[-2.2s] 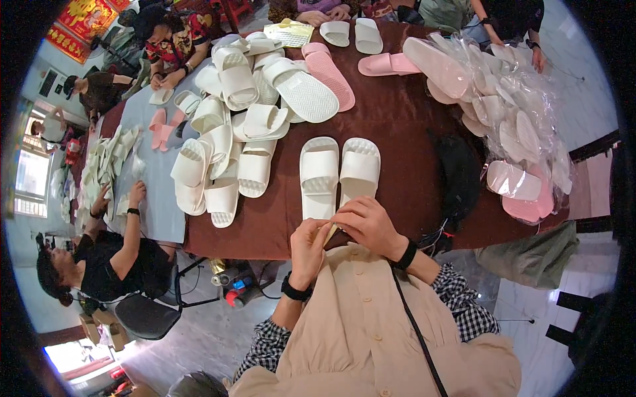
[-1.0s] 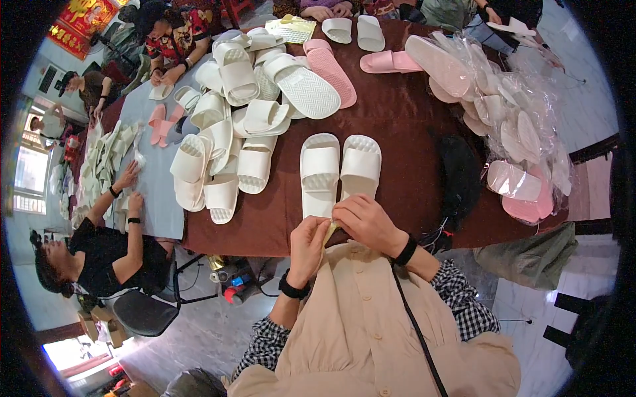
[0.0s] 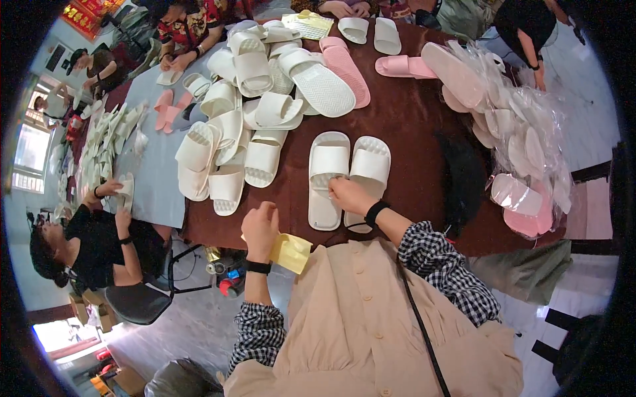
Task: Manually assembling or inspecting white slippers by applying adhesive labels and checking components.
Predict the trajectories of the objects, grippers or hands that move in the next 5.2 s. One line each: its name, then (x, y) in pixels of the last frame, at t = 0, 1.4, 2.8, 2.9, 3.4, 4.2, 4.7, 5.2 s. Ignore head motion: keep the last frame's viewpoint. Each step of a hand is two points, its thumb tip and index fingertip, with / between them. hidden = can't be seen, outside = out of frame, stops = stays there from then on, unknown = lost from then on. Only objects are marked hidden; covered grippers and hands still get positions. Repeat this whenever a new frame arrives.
yellow label sheet: (290, 252) (307, 260) (302, 260) (302, 260) (303, 261) (307, 265) stops
left hand: (272, 210)/(271, 207) (314, 216)/(326, 196) (310, 220)/(320, 195) (311, 221)/(320, 194) (312, 220)/(325, 195) (312, 231)/(306, 215) stops
right hand: (333, 194)/(333, 190) (328, 187)/(329, 184) (336, 213)/(332, 199) (337, 211)/(333, 198) (337, 211)/(331, 195) (319, 225)/(318, 222) (311, 223)/(309, 222) (310, 223)/(308, 219)

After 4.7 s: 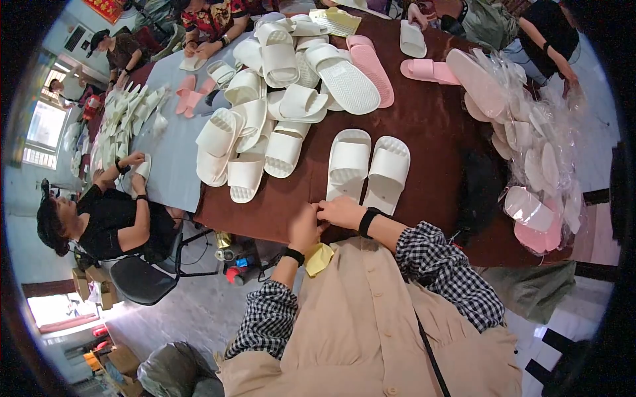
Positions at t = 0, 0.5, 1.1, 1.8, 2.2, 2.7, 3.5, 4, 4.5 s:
yellow label sheet: (319, 258) (319, 258) (316, 258) (339, 244) (359, 240) (357, 241) (353, 245) stops
left hand: (327, 222)/(321, 207) (325, 223)/(320, 207) (326, 224)/(321, 208) (369, 201)/(368, 198) (377, 200)/(374, 197) (375, 202)/(371, 199) (370, 210)/(373, 198) (365, 214)/(379, 197) (365, 215)/(378, 199)
right hand: (326, 217)/(324, 216) (325, 218)/(324, 213) (370, 198)/(370, 199) (386, 197)/(385, 197) (382, 199)/(383, 197) (381, 202)/(384, 199) (383, 196)/(387, 196) stops

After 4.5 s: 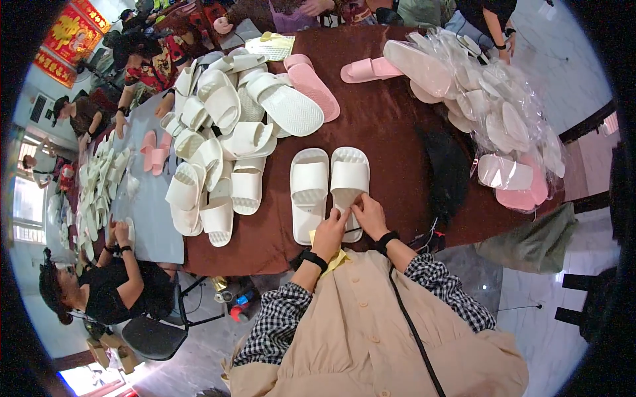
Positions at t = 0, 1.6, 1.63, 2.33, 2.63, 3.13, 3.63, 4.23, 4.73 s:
yellow label sheet: (337, 259) (322, 262) (314, 263) (297, 226) (296, 240) (307, 269) (311, 268) (310, 264) (305, 271)
white slipper: (309, 193) (309, 193) (309, 193) (309, 197) (308, 199) (314, 214) (318, 214) (315, 215) (310, 222)
white slipper: (349, 188) (349, 188) (349, 188) (356, 198) (381, 190) (383, 197) (364, 194) (350, 199) (346, 204)
left hand: (341, 227)/(349, 209) (325, 218)/(329, 206) (318, 216)/(320, 204) (300, 195)/(300, 165) (306, 206)/(287, 171) (309, 236)/(294, 200) (310, 235)/(298, 202) (307, 232)/(296, 201) (297, 229)/(286, 216)
right hand: (355, 205)/(359, 201) (358, 204)/(360, 200) (359, 204)/(360, 200) (359, 197)/(368, 166) (390, 190)/(411, 168) (396, 191)/(410, 179) (371, 194)/(376, 177) (350, 199)/(359, 183) (352, 199)/(349, 189)

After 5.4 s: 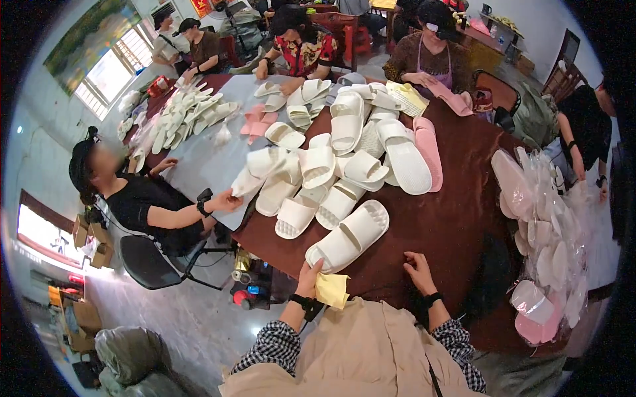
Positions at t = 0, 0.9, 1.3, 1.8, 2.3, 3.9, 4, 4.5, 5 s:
yellow label sheet: (331, 290) (306, 275) (316, 205) (301, 163) (275, 147) (307, 225) (276, 247) (282, 286) (306, 299)
white slipper: (284, 136) (284, 136) (284, 136) (284, 136) (285, 131) (437, 262) (429, 257) (439, 253) (433, 273)
white slipper: (318, 162) (318, 162) (318, 162) (318, 162) (318, 162) (317, 172) (310, 182) (359, 248) (390, 278)
left hand: (322, 261)/(320, 255) (307, 232)/(304, 233) (310, 164)/(307, 158) (293, 150)/(289, 156) (278, 138)/(280, 142) (304, 192)/(305, 186) (288, 208)/(289, 202) (325, 248)/(330, 240) (353, 280)/(359, 277)
right hand: (405, 266)/(407, 254) (404, 263)/(408, 254) (406, 265)/(410, 259) (408, 272)/(412, 268) (407, 270)/(411, 266) (468, 290)/(466, 281) (470, 278)/(466, 269) (480, 262)/(477, 252) (459, 271)/(455, 261)

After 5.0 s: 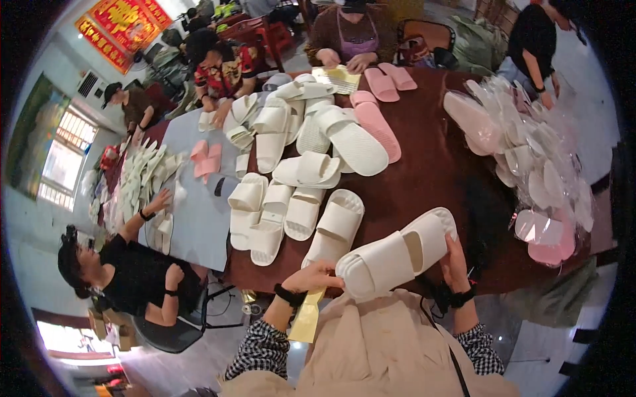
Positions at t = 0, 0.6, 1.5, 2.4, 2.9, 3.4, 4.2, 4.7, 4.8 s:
yellow label sheet: (307, 317) (315, 314) (224, 248) (251, 248) (240, 273) (237, 260) (264, 273) (283, 248) (282, 246)
white slipper: (422, 243) (409, 235) (218, 188) (211, 179) stops
white slipper: (380, 266) (364, 254) (214, 214) (228, 190) stops
nested pair of white slippers: (246, 208) (246, 208) (246, 208) (244, 206) (210, 226) (201, 218) stops
nested pair of white slippers: (270, 223) (270, 223) (270, 223) (270, 223) (270, 223) (270, 223) (273, 214) (285, 207) (285, 206)
left hand: (344, 283)/(349, 277) (338, 264)/(342, 256) (206, 229)/(218, 230) (242, 237)/(245, 240) (225, 260)/(226, 258) (219, 250)/(221, 251) (267, 239)/(262, 219) (282, 223)/(278, 215) (281, 224)/(278, 216)
right hand: (448, 233)/(441, 222) (429, 230)/(435, 213) (401, 245)/(399, 230) stops

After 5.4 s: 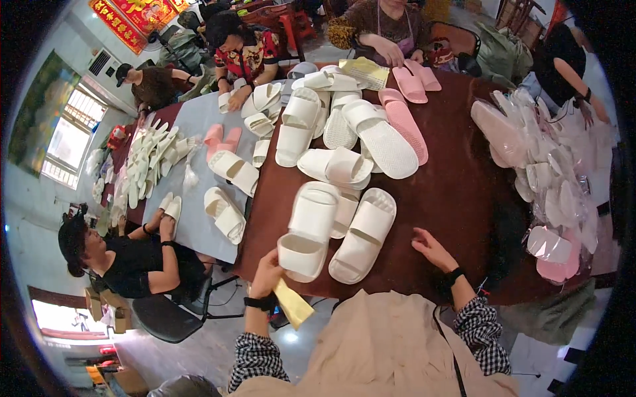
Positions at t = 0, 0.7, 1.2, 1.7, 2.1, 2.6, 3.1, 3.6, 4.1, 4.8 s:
yellow label sheet: (292, 304) (370, 294) (348, 295) (244, 251) (265, 255) (337, 310) (341, 318) (282, 292) (274, 238) (351, 253)
white slipper: (356, 252) (356, 252) (356, 252) (356, 252) (356, 252) (359, 251) (364, 260) (271, 228) (248, 185) (248, 185)
white slipper: (372, 218) (372, 218) (372, 218) (372, 218) (372, 218) (376, 219) (371, 228) (264, 194) (252, 158) (252, 158)
nested pair of white slippers: (307, 231) (417, 260) (393, 240) (211, 220) (223, 217) stops
left hand: (291, 266)/(293, 248) (400, 257)/(407, 237) (351, 246)/(355, 233) (226, 239)/(232, 235) (257, 227)/(260, 226) (346, 273)/(330, 259) (348, 278)/(342, 268) (265, 252)/(264, 245) (251, 214)/(248, 210) (348, 225)/(340, 216)
right hand: (415, 246)/(414, 230) (442, 246)/(436, 238) (474, 235)/(461, 220) (429, 260)/(426, 255) (426, 261)/(424, 255) (398, 213)/(402, 197) (392, 224)/(392, 208) (404, 247)/(401, 233) stops

